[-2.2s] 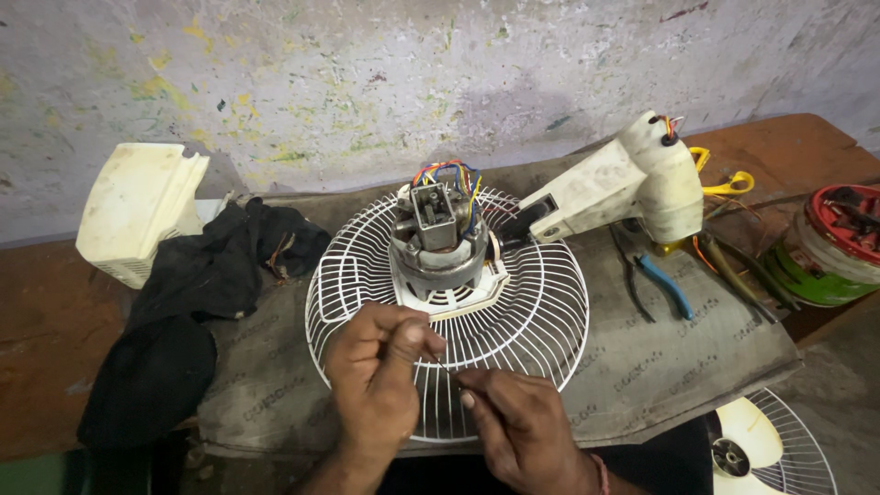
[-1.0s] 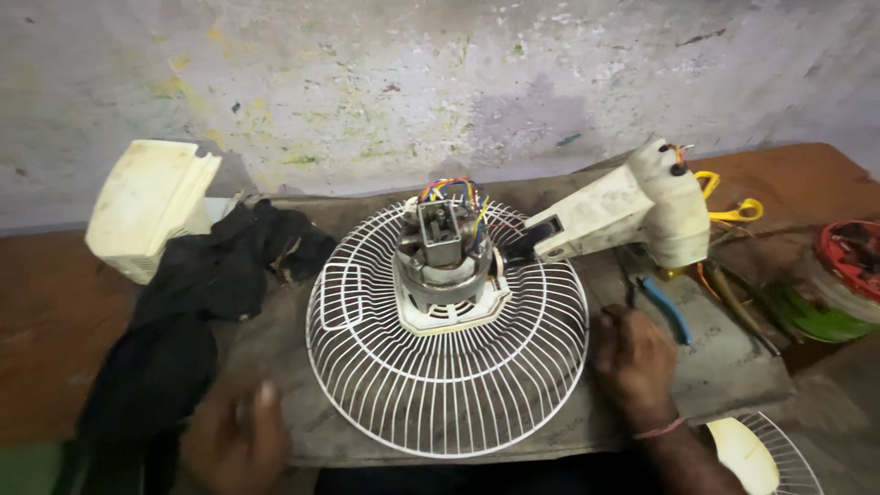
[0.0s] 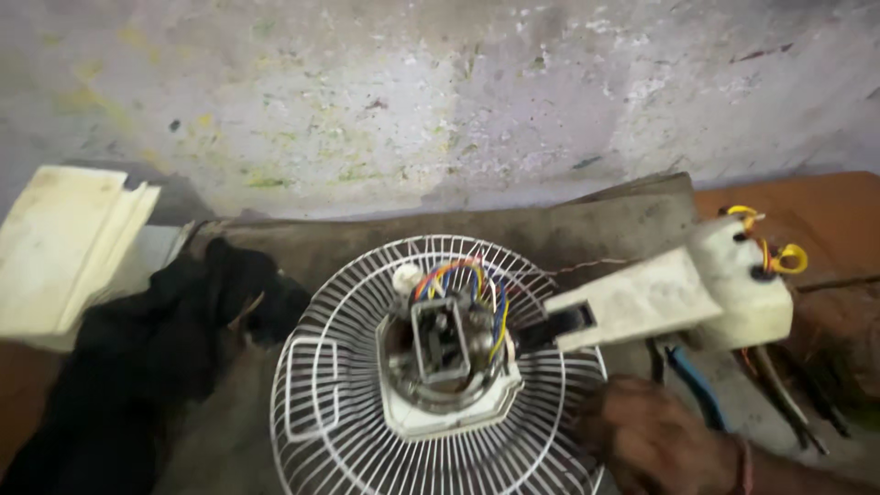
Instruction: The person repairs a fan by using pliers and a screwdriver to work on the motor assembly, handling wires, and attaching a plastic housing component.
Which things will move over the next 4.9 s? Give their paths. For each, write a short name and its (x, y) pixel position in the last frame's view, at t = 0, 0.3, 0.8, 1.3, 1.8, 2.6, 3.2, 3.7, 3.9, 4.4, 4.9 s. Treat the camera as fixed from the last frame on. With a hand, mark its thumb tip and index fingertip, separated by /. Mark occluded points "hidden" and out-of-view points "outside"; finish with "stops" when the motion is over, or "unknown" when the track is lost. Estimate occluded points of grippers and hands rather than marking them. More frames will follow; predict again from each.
white fan assembly with motor, grille and stand: (452, 378) (452, 378) (452, 378) (452, 378) (452, 378) (453, 283) (457, 276) (460, 266) (460, 266) (463, 307) (468, 294)
thin copper wire: (607, 290) (587, 285) (550, 275) (556, 262) (552, 265) (556, 252) (568, 263) (564, 275) (571, 281) (616, 320) (594, 313)
left hand: (326, 448)/(330, 432) (327, 451)/(332, 433) (328, 447)/(334, 428) (320, 455)/(329, 434) (300, 304)/(286, 262) (338, 284)/(334, 254) (339, 282)/(334, 250) (307, 251)/(298, 221) (416, 233)/(411, 173) (627, 269)/(613, 222) (653, 246)/(634, 202)
right hand: (611, 459)/(617, 454) (562, 426)/(558, 412) (555, 315)/(552, 315) (566, 291)/(563, 289) (576, 295)/(572, 291) (579, 294)/(577, 288) (565, 290)/(572, 288) (566, 292)/(577, 293) (574, 297)/(587, 300) (619, 340)/(625, 344) (629, 373)/(637, 368)

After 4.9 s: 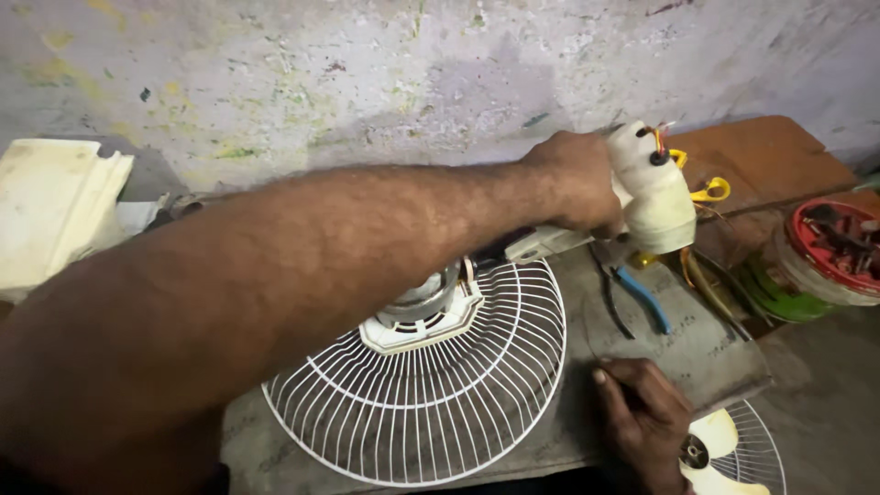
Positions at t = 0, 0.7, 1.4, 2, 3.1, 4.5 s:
white fan assembly with motor, grille and stand: (426, 302) (413, 288) (420, 290) (425, 288) (419, 294) (417, 304)
thin copper wire: (558, 310) (530, 302) (519, 278) (518, 282) (509, 281) hidden
left hand: (612, 239)/(589, 190) (615, 190)/(584, 72) (606, 178)/(593, 92) (605, 172)/(581, 85) (596, 184)/(588, 110) (484, 204)/(484, 191)
right hand: (599, 370)/(606, 365) (572, 339)/(579, 325) (546, 319)/(553, 292) (553, 337)/(551, 304) (543, 328)/(539, 301) (494, 334)/(489, 307)

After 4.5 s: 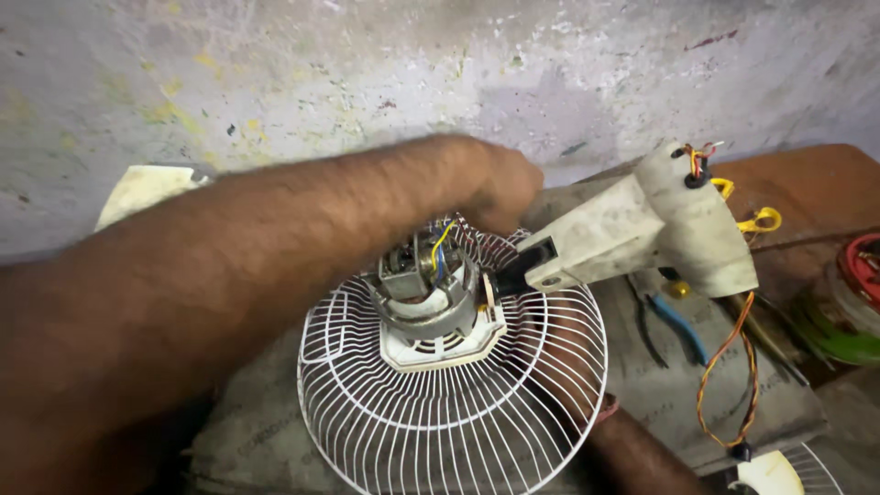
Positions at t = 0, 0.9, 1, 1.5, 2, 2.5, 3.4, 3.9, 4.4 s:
white fan assembly with motor, grille and stand: (444, 316) (440, 314) (438, 316) (426, 292) (445, 332) (446, 336) (456, 331) (423, 312) (423, 312)
thin copper wire: hidden hidden hidden hidden hidden hidden (698, 492) (616, 372) (554, 386)
left hand: (504, 223)/(507, 211) (477, 266)/(484, 259) (490, 273)/(494, 262) (501, 313)/(493, 310) (569, 248)/(558, 182) (585, 288)/(570, 195) (579, 284)/(557, 211) (544, 280)/(547, 271) (542, 343)/(552, 351)
right hand: (514, 347)/(510, 322) (512, 350)/(508, 323) (511, 350)/(507, 323) (508, 348)/(507, 322) (511, 353)/(509, 324) (513, 365)/(511, 335) outside (646, 396)/(637, 390) (581, 405)/(571, 409)

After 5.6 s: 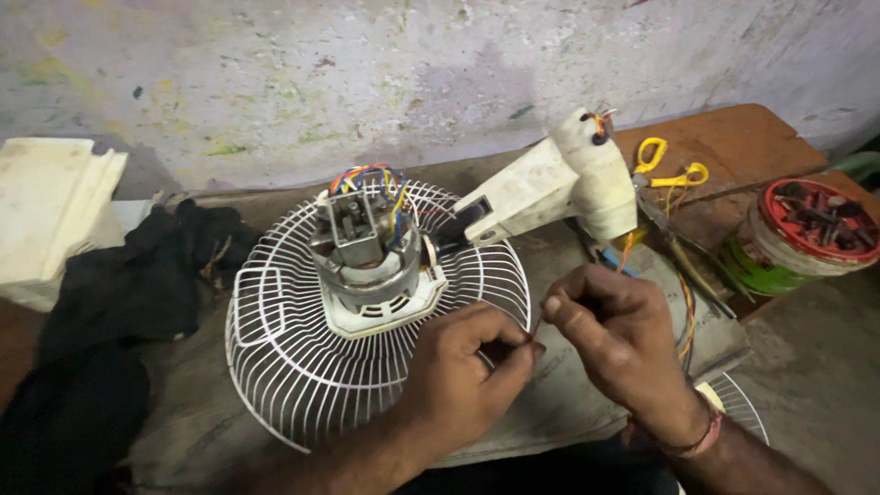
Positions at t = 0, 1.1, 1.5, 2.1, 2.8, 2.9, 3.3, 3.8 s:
thin copper wire: (538, 325) (519, 381) (526, 383) (502, 403) (596, 317) (585, 324) (549, 367) (548, 287)
left hand: (531, 347)/(518, 350) (511, 401)/(503, 391) (508, 388)/(496, 385) (467, 413)/(447, 410) (273, 312)/(267, 288) (271, 312)/(272, 300) (199, 301)/(238, 256) (457, 203)/(485, 204)
right hand: (554, 303)/(554, 314) (538, 394)/(550, 381) (559, 402)/(563, 390) (532, 417)/(542, 418) (630, 343)/(616, 330) (610, 354)/(599, 345) (581, 377)/(573, 374) (608, 345)/(592, 344)

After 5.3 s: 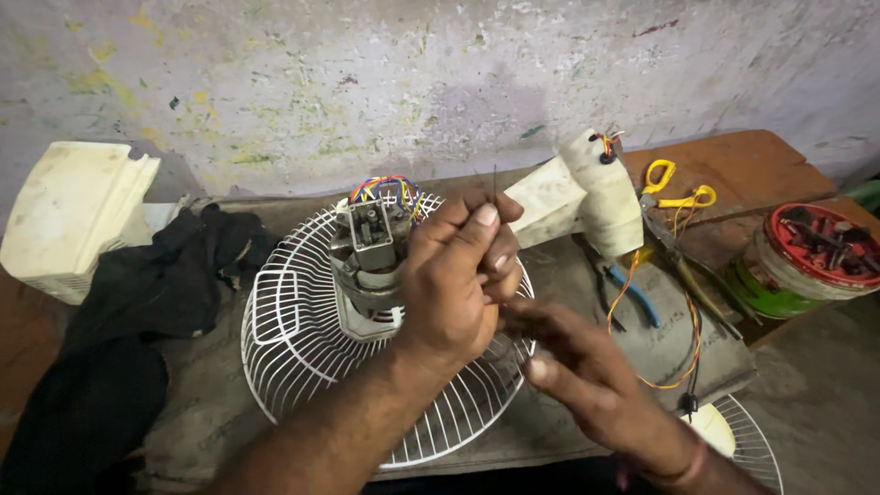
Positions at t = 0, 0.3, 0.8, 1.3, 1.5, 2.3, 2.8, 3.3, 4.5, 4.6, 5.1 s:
thin copper wire: (498, 234) (499, 292) (510, 295) (520, 244) (540, 264) (551, 295) (517, 302) (461, 240) (715, 345) (633, 347) (498, 352)
left hand: (485, 212)/(507, 213) (497, 223)/(519, 231) (493, 225)/(511, 229) (517, 254)/(539, 254) (528, 272)/(547, 272) (522, 319)/(528, 335) (492, 315)/(512, 318) (459, 270)/(479, 263) (688, 370)/(695, 328) (637, 355)/(619, 351) (435, 282)/(424, 322)
right hand: (533, 356)/(517, 314) (521, 360)/(498, 366) (536, 363)/(523, 345) (541, 394)/(540, 350) (585, 301)/(588, 263) (594, 285)/(573, 271) (570, 296)/(547, 255) (483, 388)/(477, 352) (685, 366)/(680, 349) (628, 375)/(621, 357) (575, 426)/(562, 412)

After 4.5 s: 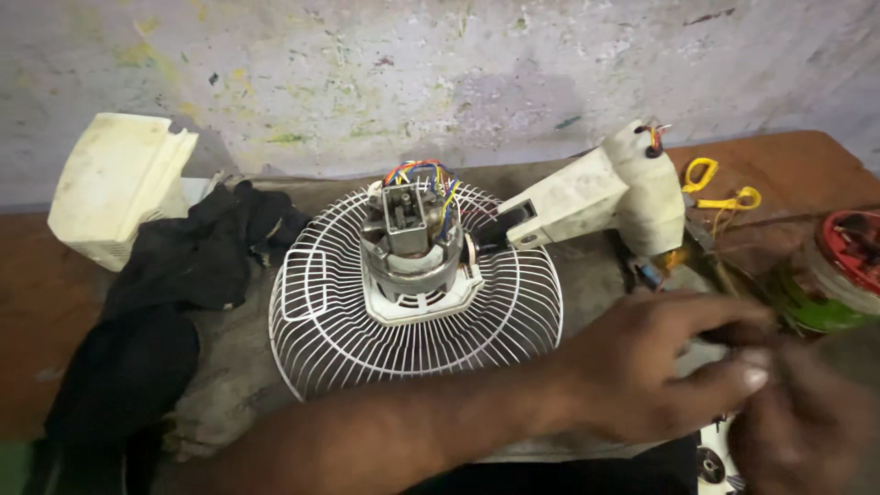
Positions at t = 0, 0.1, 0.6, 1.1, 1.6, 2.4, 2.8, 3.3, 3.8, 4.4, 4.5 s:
white fan assembly with motor, grille and stand: (421, 268) (421, 268) (421, 268) (421, 268) (421, 268) (440, 271) (454, 271) (413, 267) (404, 269) stops
thin copper wire: (763, 355) (672, 349) (529, 342) (528, 348) (607, 347) (613, 309) (617, 322) (520, 308) (510, 306) stops
left hand: (736, 377)/(747, 334) (681, 356)/(659, 350) (473, 265)/(459, 304) (513, 323)/(487, 356) (425, 311)/(426, 324) (608, 234)/(582, 165) (609, 202)/(573, 119) (600, 173)/(562, 63) (592, 180)/(554, 73) stops
right hand: (725, 374)/(720, 357) (662, 378)/(655, 359) (601, 424)/(589, 409) (537, 400)/(541, 367) (625, 358)/(617, 357) (626, 329)/(617, 324) (631, 338)/(627, 336) (540, 338)/(535, 325) (525, 334)/(524, 324) (529, 334)/(528, 317) (528, 330)/(526, 310)

